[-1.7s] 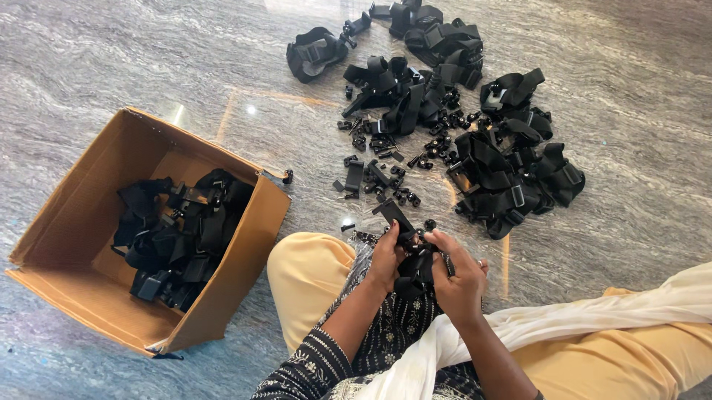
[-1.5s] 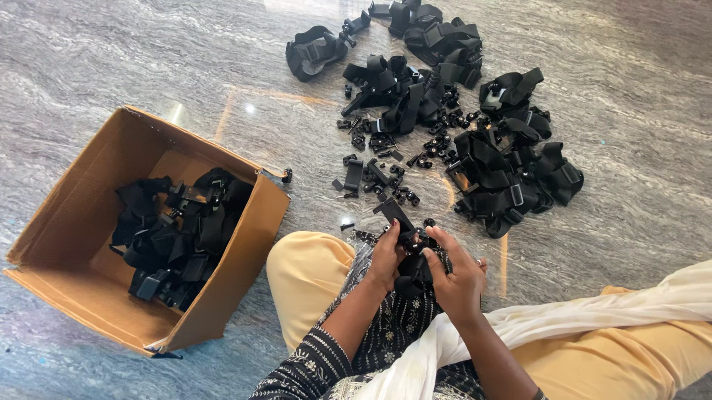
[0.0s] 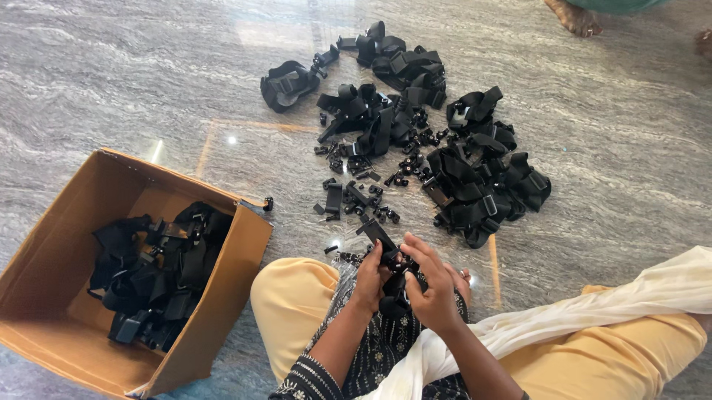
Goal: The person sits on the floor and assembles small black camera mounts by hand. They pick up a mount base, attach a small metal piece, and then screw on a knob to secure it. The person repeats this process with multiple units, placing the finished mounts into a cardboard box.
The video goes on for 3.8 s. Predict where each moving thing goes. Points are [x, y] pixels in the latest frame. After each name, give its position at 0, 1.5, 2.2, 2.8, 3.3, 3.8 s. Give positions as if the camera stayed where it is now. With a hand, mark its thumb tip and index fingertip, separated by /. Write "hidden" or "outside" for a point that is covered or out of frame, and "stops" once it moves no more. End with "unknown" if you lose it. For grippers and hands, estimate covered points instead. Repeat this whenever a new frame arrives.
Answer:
right hand: [408, 275]/[403, 247] [410, 274]/[414, 245] [408, 270]/[404, 257] [411, 271]/[410, 253] [410, 270]/[405, 253] [400, 277]/[418, 257]

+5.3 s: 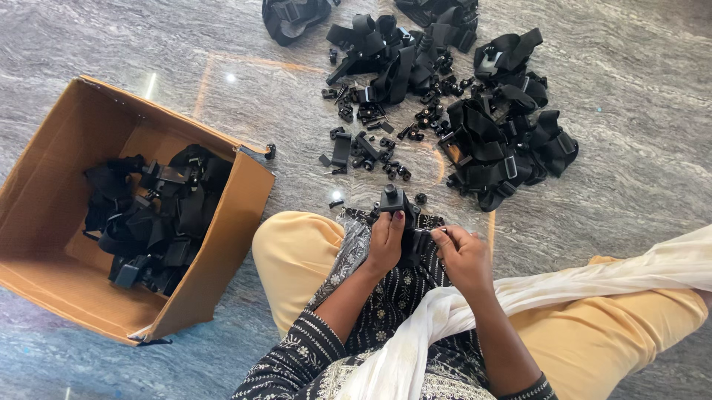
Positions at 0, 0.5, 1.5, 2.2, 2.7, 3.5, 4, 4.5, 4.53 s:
right hand: [436, 233]/[437, 238] [434, 231]/[434, 223] [432, 237]/[438, 221] [431, 239]/[438, 221] [430, 236]/[435, 229] [428, 238]/[437, 226] stops

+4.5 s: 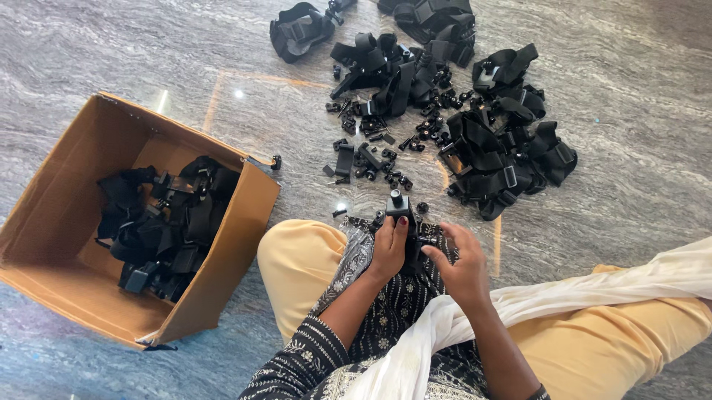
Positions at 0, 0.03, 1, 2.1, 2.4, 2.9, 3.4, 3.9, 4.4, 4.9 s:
black phone clamp mount with strap and thumbscrew: [406, 227] [406, 226] [406, 223] [406, 223] [405, 223] [405, 224] [404, 225] [405, 224] [410, 224] [432, 198]
left hand: [402, 218]/[405, 224] [402, 218]/[405, 224] [402, 216]/[404, 225] [402, 216]/[405, 224] [401, 215]/[403, 223] [401, 217]/[405, 224] [400, 216]/[402, 227] [401, 216]/[405, 222] [406, 217]/[410, 223] [426, 189]/[430, 192]
right hand: [429, 245]/[441, 227] [430, 245]/[439, 228] [429, 243]/[436, 232] [425, 241]/[436, 228] [426, 242]/[437, 228] [426, 238]/[435, 230] [422, 240]/[433, 228] [424, 242]/[428, 234] [429, 241]/[436, 236] [446, 223]/[457, 225]

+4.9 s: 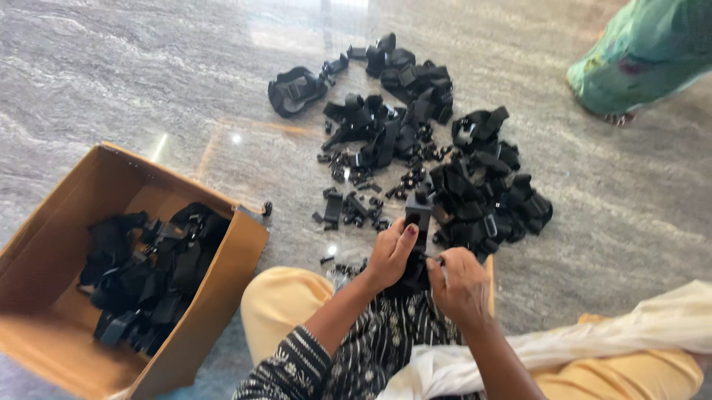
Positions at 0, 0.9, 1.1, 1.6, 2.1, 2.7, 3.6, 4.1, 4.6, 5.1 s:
black phone clamp mount with strap and thumbscrew: [416, 236] [398, 214] [391, 219] [401, 208] [401, 213] [420, 214] [371, 221] [333, 220] [328, 236] [327, 233]
left hand: [409, 227]/[414, 229] [389, 210]/[391, 215] [384, 205]/[393, 217] [390, 202]/[390, 210] [391, 204]/[396, 209] [409, 215]/[404, 213] [366, 201]/[374, 229] [316, 218]/[335, 241] [312, 229]/[327, 264] [311, 244]/[326, 259]
right hand: [430, 260]/[441, 262] [417, 231]/[422, 245] [401, 234]/[414, 236] [419, 223]/[425, 241] [416, 227]/[424, 248] [428, 226]/[422, 247] [415, 239]/[418, 239] [435, 237]/[435, 242] [422, 247]/[424, 252] [418, 249]/[422, 254]

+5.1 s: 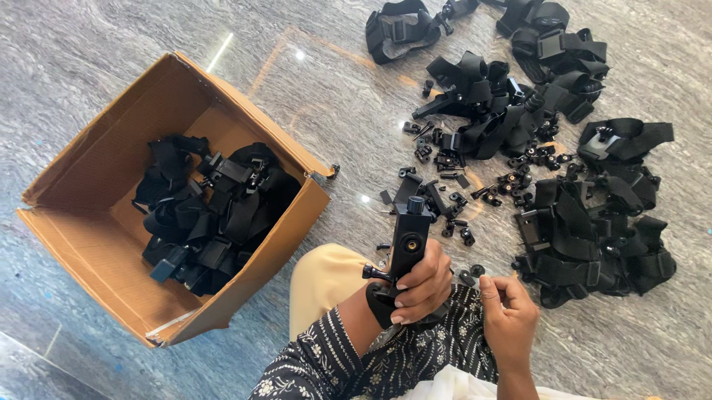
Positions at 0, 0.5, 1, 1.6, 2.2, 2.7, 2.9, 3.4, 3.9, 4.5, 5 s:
black phone clamp mount with strap and thumbscrew: [405, 254] [410, 252] [411, 236] [426, 192] [419, 185] [418, 182] [421, 186] [421, 185] [424, 196] [448, 215] [447, 219]
small black pronged mount adapter: hidden hidden hidden hidden hidden [483, 219] [488, 230] [496, 244] [489, 241] [474, 226] [474, 225]
left hand: [385, 265]/[394, 283] [386, 270]/[399, 282] [399, 227]/[408, 262] [414, 167]/[443, 167] [405, 164]/[435, 160] [395, 161]/[435, 157] [405, 164]/[441, 159] [413, 165]/[444, 167] [424, 179]/[451, 180] [449, 208]/[476, 212] [455, 223]/[477, 216]
right hand: [485, 278]/[486, 283] [479, 278]/[482, 283] [477, 274]/[481, 279] [492, 267]/[493, 273] [479, 223]/[493, 205] [484, 221]/[485, 217] [499, 237]/[489, 234] [506, 250]/[498, 249] [495, 250]/[497, 233] [477, 238]/[484, 221] [474, 238]/[483, 221]

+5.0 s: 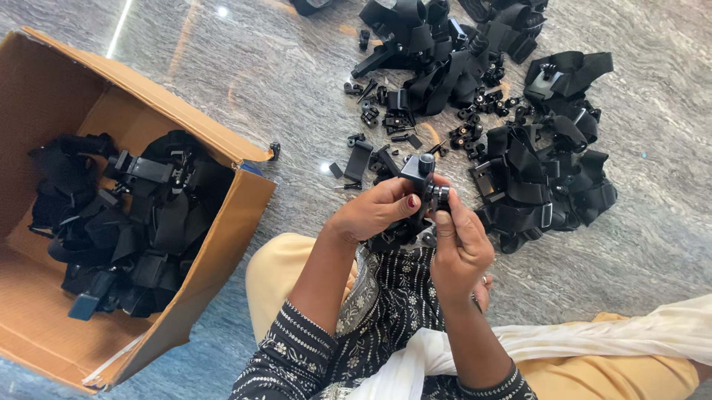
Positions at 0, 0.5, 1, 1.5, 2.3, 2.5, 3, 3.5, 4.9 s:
black phone clamp mount with strap and thumbscrew: [411, 194] [412, 194] [413, 195] [423, 201] [421, 194] [418, 193] [418, 196] [420, 195] [423, 199]
left hand: [420, 199]/[442, 185] [424, 206]/[441, 180] [423, 209]/[441, 180] [430, 220]/[445, 190] [430, 211]/[446, 179] [433, 219]/[450, 188] [433, 223]/[448, 184] stops
right hand: [442, 212]/[449, 193] [441, 217]/[449, 194] [436, 221]/[448, 196] [445, 210]/[453, 209] [443, 219]/[454, 206] [438, 218]/[449, 207] [444, 213]/[453, 202] [444, 219]/[458, 196] [444, 221]/[457, 193]

